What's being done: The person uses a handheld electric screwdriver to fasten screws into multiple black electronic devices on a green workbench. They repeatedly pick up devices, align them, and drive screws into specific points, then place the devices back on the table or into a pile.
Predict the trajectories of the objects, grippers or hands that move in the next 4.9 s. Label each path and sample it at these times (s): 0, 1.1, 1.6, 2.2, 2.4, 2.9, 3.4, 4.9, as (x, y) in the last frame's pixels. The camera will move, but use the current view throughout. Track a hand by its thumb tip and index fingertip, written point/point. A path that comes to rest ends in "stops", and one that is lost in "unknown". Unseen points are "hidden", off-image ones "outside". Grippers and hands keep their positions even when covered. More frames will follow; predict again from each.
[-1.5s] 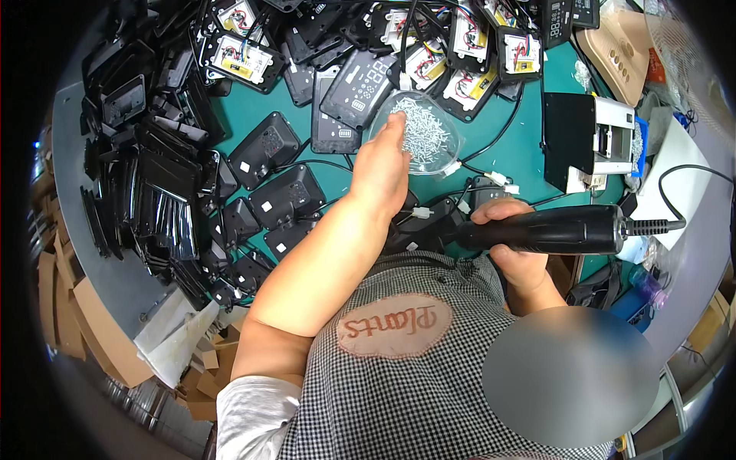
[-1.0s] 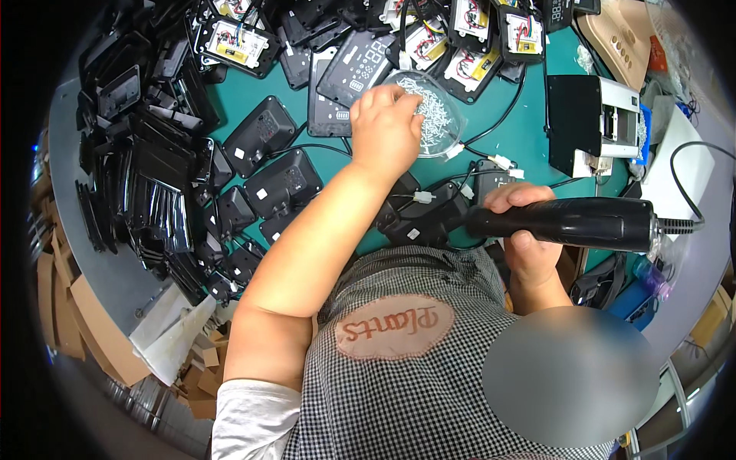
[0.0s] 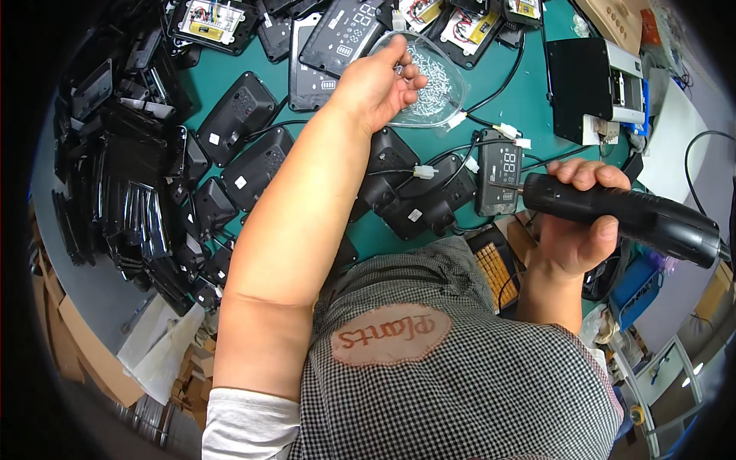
black electric screwdriver: (621, 214) (578, 240) (596, 224) (597, 223) (590, 211) (558, 215) (562, 225) (542, 194)
handful of small silver screws: (406, 76) (414, 208) hidden hidden hidden hidden hidden hidden
small black display unit with cable: (428, 199) (428, 199) (428, 199) (428, 199) (428, 199) (428, 199) (431, 203) (458, 215)
left hand: (403, 41)/(410, 60) (384, 163)/(446, 164) (464, 210)/(474, 201) (482, 219)/(488, 213) (375, 198)/(375, 183) (384, 241)/(374, 220) (415, 242)/(401, 215) (304, 186)/(288, 169)
right hand: (609, 236)/(602, 169) (621, 292)/(632, 202) (635, 268)/(632, 186) (645, 265)/(635, 189) (645, 258)/(627, 180) (614, 254)/(582, 186) (611, 269)/(591, 195) (592, 234)/(564, 151)

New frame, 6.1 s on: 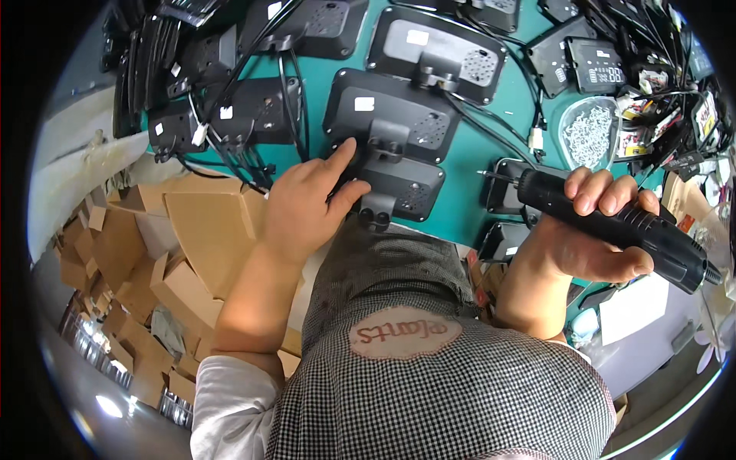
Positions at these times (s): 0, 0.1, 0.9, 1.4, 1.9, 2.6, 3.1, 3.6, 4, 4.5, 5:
black electric screwdriver: (612, 224) (609, 226) (615, 246) (617, 258) (609, 262) (625, 266) (665, 245) (691, 107) (640, 41) (628, 30) (659, 50)
black display unit with bracket and cable: (389, 185) (388, 186) (391, 189) (393, 191) (388, 189) (440, 187) stops
left hand: (364, 187)/(350, 141) (356, 196)/(339, 152) (395, 168)/(397, 139) (420, 172)/(426, 146) (365, 203)/(364, 149) (418, 223)/(413, 157) (401, 53)/(403, 19) (473, 20)/outside (463, 18)/outside (463, 18)/outside outside
right hand: (644, 292)/(654, 196) (641, 290)/(654, 193) (642, 309)/(661, 224) (637, 316)/(660, 239) (633, 320)/(654, 247) (641, 314)/(662, 242) (679, 305)/(701, 221) (719, 155)/(702, 81) (644, 41)/(640, 21) (578, 23)/outside unknown

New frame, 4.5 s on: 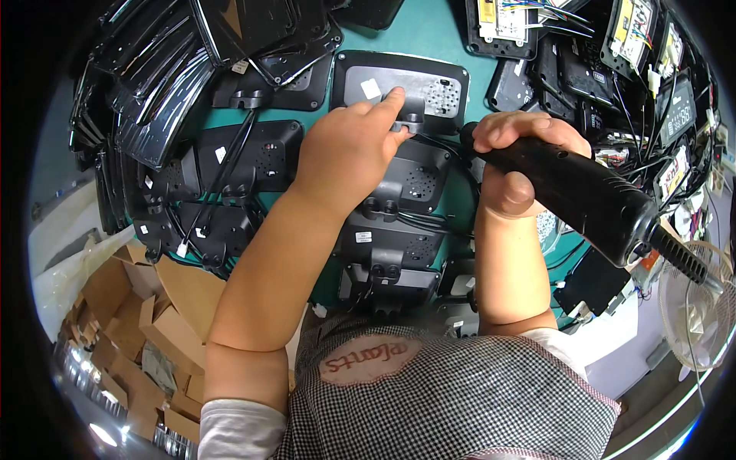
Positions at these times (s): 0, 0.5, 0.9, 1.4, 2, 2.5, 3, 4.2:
black electric screwdriver: (566, 187) (607, 189) (552, 201) (549, 202) (516, 226) (444, 307) (374, 331) (302, 335)
black display unit with speaker holes: (216, 231) (216, 231) (216, 231) (216, 231) (216, 231) (216, 231) (216, 231) (273, 243)
left hand: (402, 135)/(400, 95) (383, 135)/(392, 118) (285, 154)/(384, 137) (362, 191)/(385, 184) (342, 210)/(354, 225) (318, 293)/(316, 275) (236, 263)/(229, 232) (288, 281)/(290, 251)
right hand: (501, 193)/(542, 120) (661, 244)/(651, 158) (644, 287)/(629, 143) (645, 287)/(617, 134) (632, 318)/(591, 153) (565, 393)/(489, 268) (450, 428)/(385, 321) (304, 363)/(289, 286)

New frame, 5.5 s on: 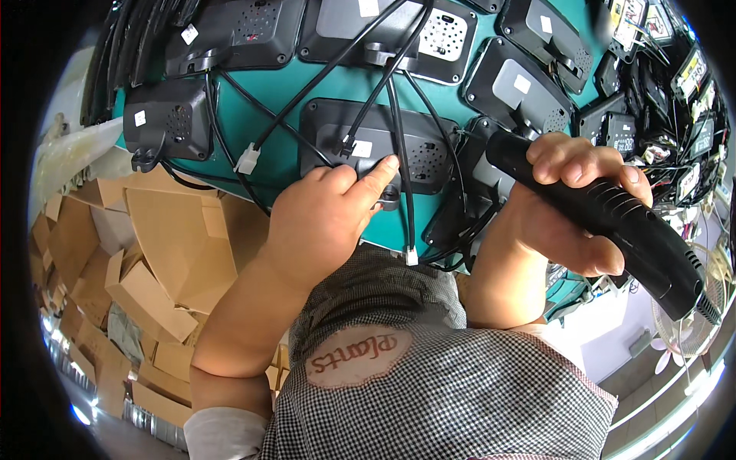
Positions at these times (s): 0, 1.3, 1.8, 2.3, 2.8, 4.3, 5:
black electric screwdriver: (598, 216) (588, 235) (614, 215) (591, 336) (609, 308) (534, 312) (519, 301)
left hand: (365, 211)/(392, 162) (369, 208)/(394, 162) (365, 210)/(386, 169) (347, 230)/(458, 211) (435, 257)/(451, 244) (392, 199)/(364, 153) (394, 203)/(369, 152)
right hand: (600, 297)/(644, 174) (541, 278)/(584, 165) (654, 249)/(645, 178) (625, 396)/(660, 319) (646, 354)/(663, 287) (477, 336)/(529, 258) (487, 327)/(531, 240)

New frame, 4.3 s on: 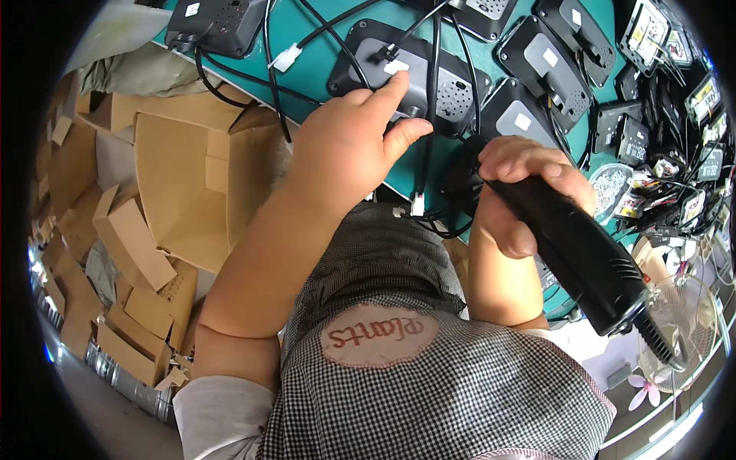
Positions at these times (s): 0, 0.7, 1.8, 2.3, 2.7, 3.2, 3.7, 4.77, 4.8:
black electric screwdriver: (566, 236) (550, 222) (550, 236) (531, 226) (515, 244) (548, 248) (542, 236) (495, 250) (499, 251)
black display unit with speaker holes: (408, 78) (405, 74) (391, 87) (390, 89) (386, 88) (390, 89) stops
left hand: (419, 128)/(401, 80) (420, 133)/(407, 79) (368, 135)/(392, 95) (371, 137)/(391, 98) (370, 138)/(388, 99) (364, 133)/(400, 63) (363, 126)/(402, 58) (369, 132)/(403, 58) (370, 132)/(403, 58)
right hand: (498, 266)/(562, 172) (513, 251)/(562, 160) (563, 333)/(646, 270) (526, 323)/(635, 271) (488, 324)/(621, 308) (547, 351)/(654, 291) (532, 336)/(653, 279) (440, 332)/(586, 333) (443, 332)/(589, 329)

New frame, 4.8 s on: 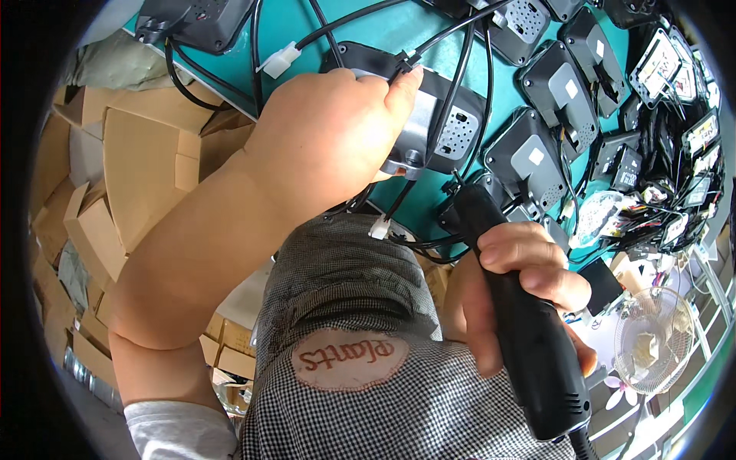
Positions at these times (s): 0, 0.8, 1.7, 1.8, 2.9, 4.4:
black electric screwdriver: (522, 310) (531, 304) (604, 272) (604, 271) (626, 193) (563, 68)
left hand: (370, 154)/(421, 74) (366, 155)/(419, 71) (275, 104)/(404, 109) (275, 109)/(406, 111) (368, 181)/(368, 170) (362, 150)/(334, 95)
right hand: (465, 388)/(600, 382) (481, 385)/(602, 329) (648, 403)/(720, 253) (648, 406)/(724, 251) unknown

